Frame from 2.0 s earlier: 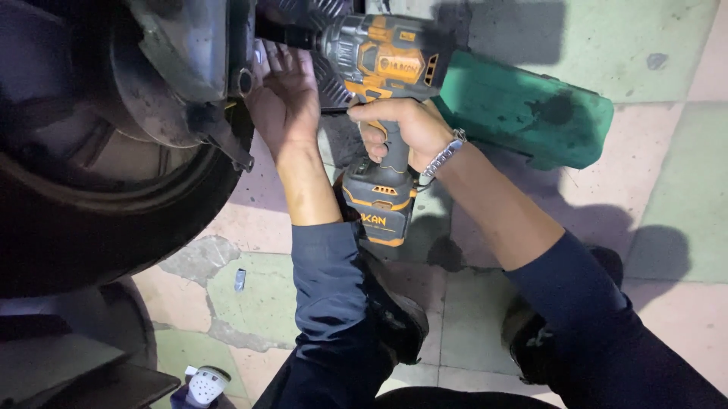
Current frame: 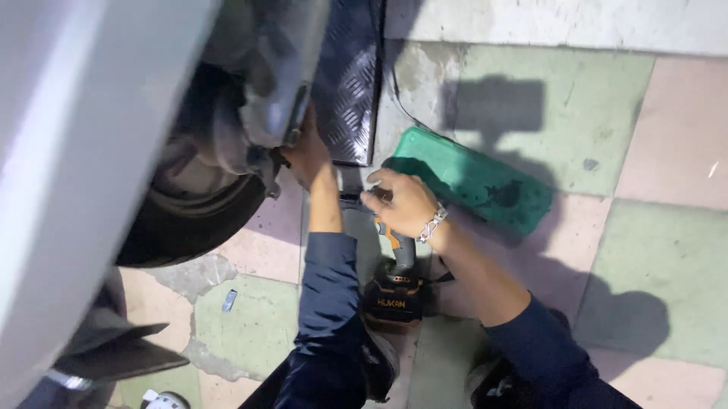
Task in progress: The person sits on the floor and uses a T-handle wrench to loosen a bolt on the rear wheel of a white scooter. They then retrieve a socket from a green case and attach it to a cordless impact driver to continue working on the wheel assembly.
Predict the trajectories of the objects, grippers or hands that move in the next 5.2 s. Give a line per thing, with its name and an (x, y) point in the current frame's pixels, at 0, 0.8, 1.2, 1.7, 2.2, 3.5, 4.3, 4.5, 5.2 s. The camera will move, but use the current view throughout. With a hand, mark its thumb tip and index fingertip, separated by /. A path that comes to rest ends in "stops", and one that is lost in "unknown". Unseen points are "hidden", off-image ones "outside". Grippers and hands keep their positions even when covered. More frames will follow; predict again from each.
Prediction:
T-handle wrench: hidden hidden hidden hidden (78, 27) outside (430, 313) (452, 287) (577, 224)
rectangular metal tray: hidden outside outside outside outside outside (544, 144) (530, 101) (470, 193)
left hand: (284, 118)/(287, 121) (158, 376)/(180, 364) outside outside (83, 35)/(73, 30) outside (447, 340)/(409, 344) (454, 328)/(413, 330) (501, 111)/(489, 86)
right hand: (364, 193)/(366, 179) outside/(249, 401) outside outside (176, 49)/(208, 52) outside (579, 194)/(580, 186) (553, 163)/(545, 153) (577, 238)/(555, 262)

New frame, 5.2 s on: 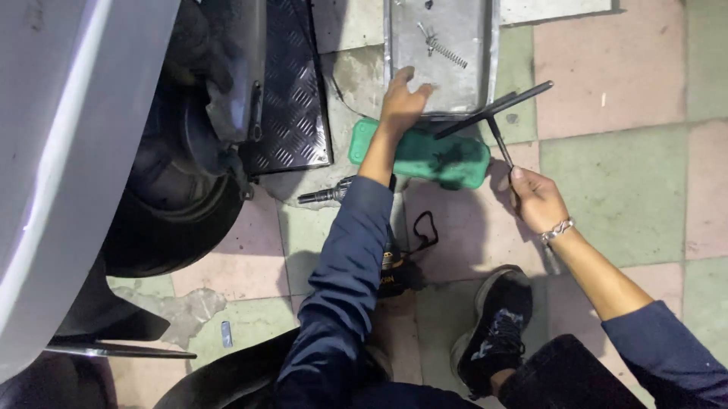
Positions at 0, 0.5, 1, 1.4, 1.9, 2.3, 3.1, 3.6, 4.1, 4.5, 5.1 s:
T-handle wrench: (507, 157) (372, 171) (343, 161) (336, 154) (339, 154) (329, 157) (352, 149) (326, 151) stops
left hand: (424, 86)/(410, 72) (253, 147)/(251, 134) (230, 148)/(233, 139) (230, 141)/(225, 137) (240, 146)/(233, 138) (231, 144)/(234, 141) (234, 143)/(229, 137) (232, 142)/(227, 135) (229, 143)/(228, 141) (234, 145)/(228, 139) (209, 140)/(214, 120)
right hand: (510, 168)/(502, 195) (347, 185)/(336, 196) (308, 178)/(297, 195) (306, 177)/(296, 196) (307, 179)/(296, 196) (302, 179)/(293, 196) (324, 176)/(310, 193) (300, 176)/(291, 199) (300, 179)/(294, 200) (303, 177)/(298, 196) (298, 173)/(288, 184)

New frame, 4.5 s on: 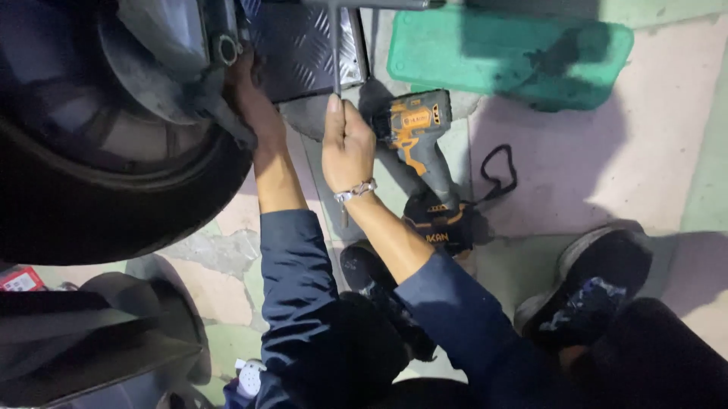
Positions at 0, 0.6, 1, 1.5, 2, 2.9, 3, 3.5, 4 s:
T-handle wrench: (337, 82) (339, 88) (364, 110) (569, 124) outside outside stops
green socket case: (508, 59) (508, 59) (508, 59) (508, 59) (508, 59) (508, 59) (513, 61) (513, 48) (514, 45)
small black socket: hidden hidden hidden (397, 31) (414, 54) (393, 102) (394, 100) (392, 102) (402, 98)
left hand: (250, 63)/(242, 54) (219, 59)/(219, 27) (220, 54)/(220, 32) (375, 22)/(383, 22) (430, 36)/(430, 23) (406, 97)/(393, 91) (405, 97)/(391, 82) (401, 98)/(395, 82) (404, 93)/(395, 78)
right hand: (337, 109)/(334, 135) (329, 103)/(320, 119) (349, 115)/(347, 145) (493, 119)/(464, 142) (702, 73)/(702, 73) (493, 121)/(488, 52) (515, 103)/(514, 36) (578, 28)/outside outside

